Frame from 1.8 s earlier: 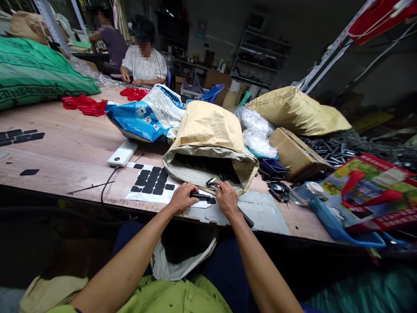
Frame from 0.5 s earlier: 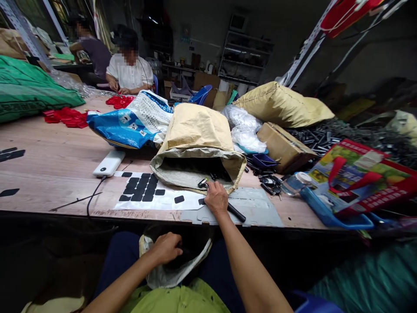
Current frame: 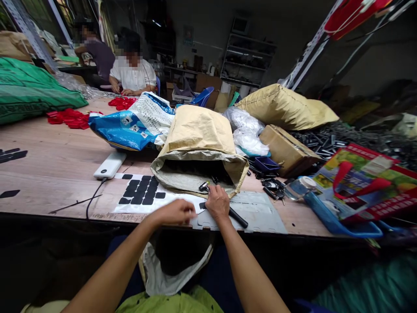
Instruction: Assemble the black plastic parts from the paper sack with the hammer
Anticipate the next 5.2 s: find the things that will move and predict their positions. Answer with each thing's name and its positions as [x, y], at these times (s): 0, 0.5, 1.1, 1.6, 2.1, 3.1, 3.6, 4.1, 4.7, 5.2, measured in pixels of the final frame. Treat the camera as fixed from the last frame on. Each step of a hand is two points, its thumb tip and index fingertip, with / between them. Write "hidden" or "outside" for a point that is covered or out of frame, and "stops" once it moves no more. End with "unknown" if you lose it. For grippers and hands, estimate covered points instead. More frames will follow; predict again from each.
small hammer with black handle: [222, 204] [222, 204] [221, 204] [215, 201] [204, 204] [221, 205] stops
black plastic part: hidden hidden [193, 201] [191, 201] [191, 200] [190, 202] [192, 198] [195, 221] hidden hidden
left hand: [193, 214]/[191, 218] [178, 172]/[176, 170] [195, 205]/[195, 199] [193, 203]/[192, 200] [193, 204]/[191, 200] [189, 204]/[190, 200] [191, 195]/[191, 199] [193, 223]/[193, 226] [183, 258]/[185, 254] [184, 167]/[179, 167]
right hand: [211, 193]/[209, 188] [211, 193]/[209, 189] [211, 193]/[209, 188] [211, 196]/[207, 190] [203, 201]/[197, 195] [210, 192]/[208, 187] stops

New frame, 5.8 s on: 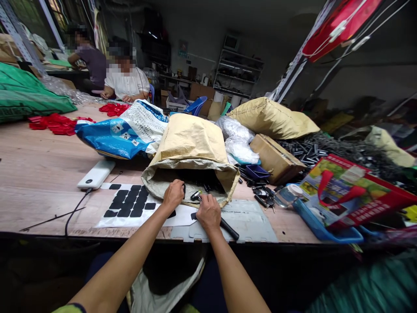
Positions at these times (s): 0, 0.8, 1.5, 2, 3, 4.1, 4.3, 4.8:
small hammer with black handle: [213, 216] [213, 216] [200, 215] [192, 216] [213, 215] stops
black plastic part: [183, 189] [184, 213] [184, 212] [180, 211] [183, 212] hidden hidden hidden
left hand: [183, 186]/[185, 185] [181, 216]/[187, 204] [183, 215]/[183, 211] [181, 215]/[181, 207] [181, 213]/[183, 210] [172, 274]/[174, 273] [191, 225]/[189, 228] [185, 194]/[183, 192]
right hand: [203, 202]/[200, 197] [203, 202]/[200, 197] [198, 213]/[192, 206] [190, 211]/[185, 205] [202, 202]/[200, 197] stops

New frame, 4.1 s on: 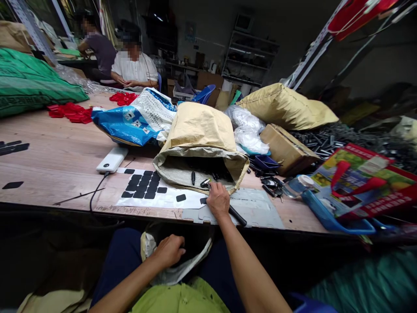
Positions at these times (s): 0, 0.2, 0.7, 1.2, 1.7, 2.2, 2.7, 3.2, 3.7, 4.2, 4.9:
small hammer with black handle: [222, 203] [222, 202] [222, 203] [220, 198] [212, 201] [214, 196] [220, 201] stops
black plastic part: [193, 177] [193, 177] [194, 177] [192, 197] [192, 196] [192, 196] [191, 197] [191, 197] [195, 236] hidden hidden
left hand: [183, 250]/[185, 249] [201, 208]/[199, 211] [194, 180]/[193, 179] [192, 198]/[192, 195] [192, 198]/[193, 194] [191, 200]/[192, 193] [191, 199]/[192, 194] [191, 199]/[192, 195] [192, 237]/[195, 233] [182, 252]/[180, 251] [194, 159]/[189, 159]
right hand: [212, 189]/[210, 184] [212, 189]/[210, 184] [212, 189]/[210, 184] [214, 189]/[211, 183] [208, 198]/[203, 191] [209, 188]/[205, 183] [210, 187]/[208, 182] stops

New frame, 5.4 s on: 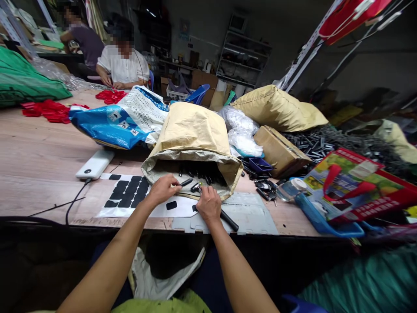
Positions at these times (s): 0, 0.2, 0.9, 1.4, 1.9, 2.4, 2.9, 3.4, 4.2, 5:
small hammer with black handle: [213, 207] [213, 206] [207, 202] [201, 208] [209, 201] [212, 208] stops
black plastic part: [184, 183] [182, 201] [182, 202] [183, 201] [183, 202] [181, 202] [184, 211] hidden hidden hidden
left hand: [180, 186]/[179, 187] [178, 202]/[177, 201] [186, 205]/[186, 199] [185, 205]/[186, 199] [183, 205]/[183, 200] [180, 204]/[181, 200] [185, 216]/[185, 213] [162, 262]/[164, 260] [183, 172]/[179, 172] [184, 207]/[184, 202]
right hand: [203, 194]/[201, 189] [203, 194]/[201, 188] [204, 197]/[200, 191] [197, 205]/[192, 198] [203, 193]/[199, 188] stops

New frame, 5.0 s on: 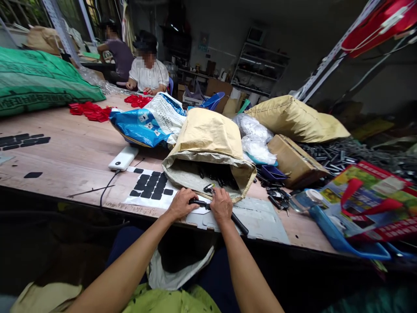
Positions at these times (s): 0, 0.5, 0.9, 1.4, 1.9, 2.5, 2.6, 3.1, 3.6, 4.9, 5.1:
small hammer with black handle: [224, 209] [218, 208] [209, 207] [225, 208] [223, 210] [223, 210] [223, 210] [223, 211] [224, 211] [219, 207] [215, 209]
black plastic part: hidden hidden hidden hidden hidden [201, 172] [201, 172] [201, 172] [203, 177] [198, 200] [197, 200]
left hand: [198, 205]/[198, 201] [197, 205]/[197, 200] [197, 205]/[197, 200] [196, 205]/[196, 199] [196, 205]/[196, 200] [198, 205]/[197, 202] [200, 214]/[200, 211] [173, 250]/[175, 250] [204, 181]/[204, 181] [198, 202]/[199, 199] [198, 202]/[199, 199]
right hand: [216, 195]/[213, 189] [214, 204]/[210, 197] [207, 204]/[203, 197] [216, 194]/[212, 189] [214, 195]/[212, 190] [214, 195]/[213, 190] [214, 195]/[213, 191] [215, 196]/[213, 191] [215, 196]/[213, 191] [215, 202]/[211, 195] [213, 204]/[208, 198]

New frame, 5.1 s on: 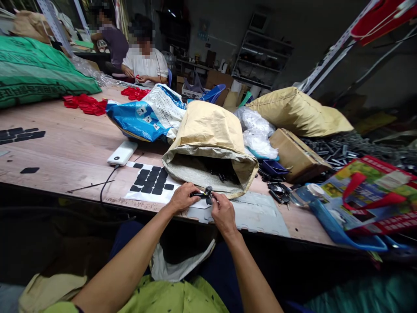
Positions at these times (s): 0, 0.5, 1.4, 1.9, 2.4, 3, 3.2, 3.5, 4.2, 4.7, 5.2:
small hammer with black handle: [217, 203] [215, 196] [228, 201] [228, 201] [228, 201] [229, 202] [228, 202] [228, 202] [224, 197] [221, 202] [221, 196]
black plastic part: [199, 194] [200, 194] [199, 197] [200, 240] hidden hidden hidden hidden hidden hidden hidden
black plastic part: hidden hidden hidden hidden hidden hidden hidden [209, 170] [202, 194] stops
left hand: [199, 197]/[201, 193] [198, 197]/[200, 193] [195, 198]/[198, 194] [197, 241]/[200, 236] [180, 244]/[182, 243] [217, 163]/[212, 164] [215, 162]/[209, 161] [210, 173]/[207, 172] [203, 197]/[203, 193] stops
right hand: [215, 198]/[210, 192] [212, 191]/[208, 186] [218, 188]/[216, 183] [218, 188]/[216, 183] [218, 188]/[216, 184] [218, 189]/[217, 185] [218, 190]/[217, 185] [218, 190]/[216, 184] [222, 191]/[217, 184] [218, 197]/[213, 189] [217, 190]/[213, 184]

